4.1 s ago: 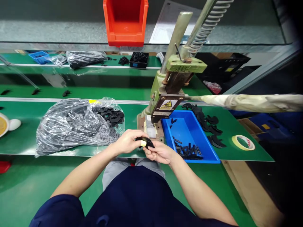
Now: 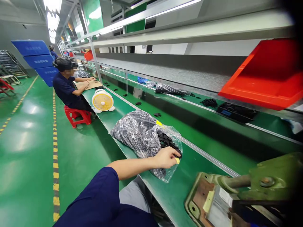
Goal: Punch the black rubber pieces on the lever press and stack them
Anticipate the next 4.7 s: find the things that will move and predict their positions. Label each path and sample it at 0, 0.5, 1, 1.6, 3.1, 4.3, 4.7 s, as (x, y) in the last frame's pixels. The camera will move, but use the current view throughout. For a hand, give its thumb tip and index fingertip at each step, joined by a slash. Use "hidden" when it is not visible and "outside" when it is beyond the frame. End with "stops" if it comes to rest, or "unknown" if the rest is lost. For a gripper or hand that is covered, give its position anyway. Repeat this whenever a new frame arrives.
curved black rubber piece: (177, 154) (197, 198) outside outside outside (225, 202) (226, 201)
left hand: (178, 161)/(180, 156) (202, 210)/(208, 206) outside outside/(200, 222) (205, 226)/outside (215, 198)/(219, 203) (213, 198)/(222, 206)

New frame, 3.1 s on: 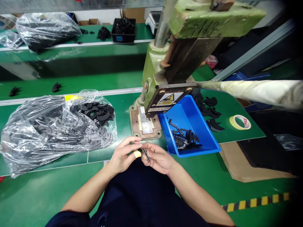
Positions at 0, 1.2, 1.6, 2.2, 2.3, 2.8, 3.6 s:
tape-wrapped press lever: (256, 91) (256, 91) (283, 115) (208, 134) (206, 133) (213, 131) (217, 130)
curved black rubber piece: (143, 151) (144, 118) (144, 118) (143, 119) hidden hidden hidden
curved black rubber piece: hidden hidden hidden hidden hidden (100, 113) (117, 122)
left hand: (139, 154)/(144, 148) (140, 122)/(143, 121) (139, 123)/(145, 121) (128, 124)/(134, 120) (115, 121)/(120, 118) (102, 117)/(105, 117) (116, 119)/(116, 117)
right hand: (147, 152)/(143, 149) (211, 140)/(203, 134) outside/(271, 154) (206, 156)/(204, 162) (207, 157)/(205, 162) (204, 157)/(202, 162) (203, 155)/(202, 161)

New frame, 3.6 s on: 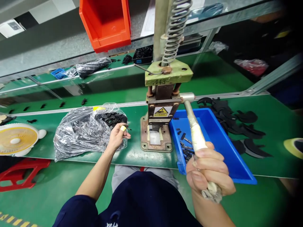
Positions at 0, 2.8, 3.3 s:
curved black rubber piece: (126, 129) (147, 133) (146, 131)
left hand: (125, 126)/(127, 125) (151, 130)/(147, 127) (139, 128)/(137, 128)

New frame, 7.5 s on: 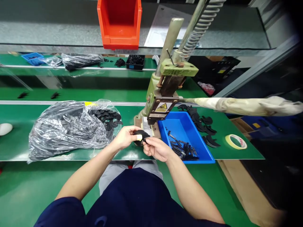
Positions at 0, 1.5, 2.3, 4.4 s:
curved black rubber piece: (142, 137) (145, 150) (145, 152) hidden
left hand: (144, 138)/(143, 132) (137, 151)/(143, 150) (135, 151)/(142, 149) (110, 102)/(107, 98)

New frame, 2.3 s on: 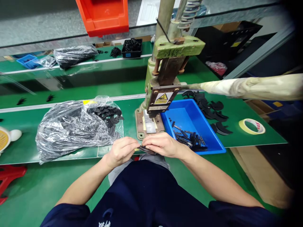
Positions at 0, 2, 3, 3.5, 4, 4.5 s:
thin black plastic strip: hidden (182, 136) (168, 146) (162, 147) (158, 144) (155, 144)
curved black rubber piece: hidden hidden (160, 144) (156, 145) (153, 145) (151, 146)
left hand: (136, 148)/(142, 147) (106, 99)/(103, 95) (162, 146)/(164, 145) (154, 146)/(157, 146) (150, 148)/(154, 146) (147, 148)/(152, 146)
right hand: (147, 148)/(141, 147) (178, 137)/(175, 136) (164, 146)/(159, 141) (159, 148)/(156, 144) (153, 146)/(152, 143) (153, 147)/(152, 145)

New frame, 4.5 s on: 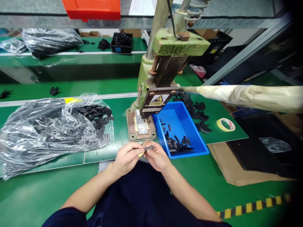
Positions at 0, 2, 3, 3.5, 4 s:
tape-wrapped press lever: (239, 96) (190, 125) (183, 124) stops
curved black rubber piece: (144, 151) (138, 120) hidden hidden hidden
curved black rubber piece: hidden hidden hidden (92, 115) (125, 119)
left hand: (140, 153)/(146, 151) (135, 126)/(140, 124) (102, 118)/(103, 116) (92, 118)/(91, 110) (127, 119)/(123, 116)
right hand: (147, 151)/(145, 148) (199, 147)/(193, 142) (185, 146)/(188, 149) (181, 145)/(186, 148) (184, 145)/(188, 148)

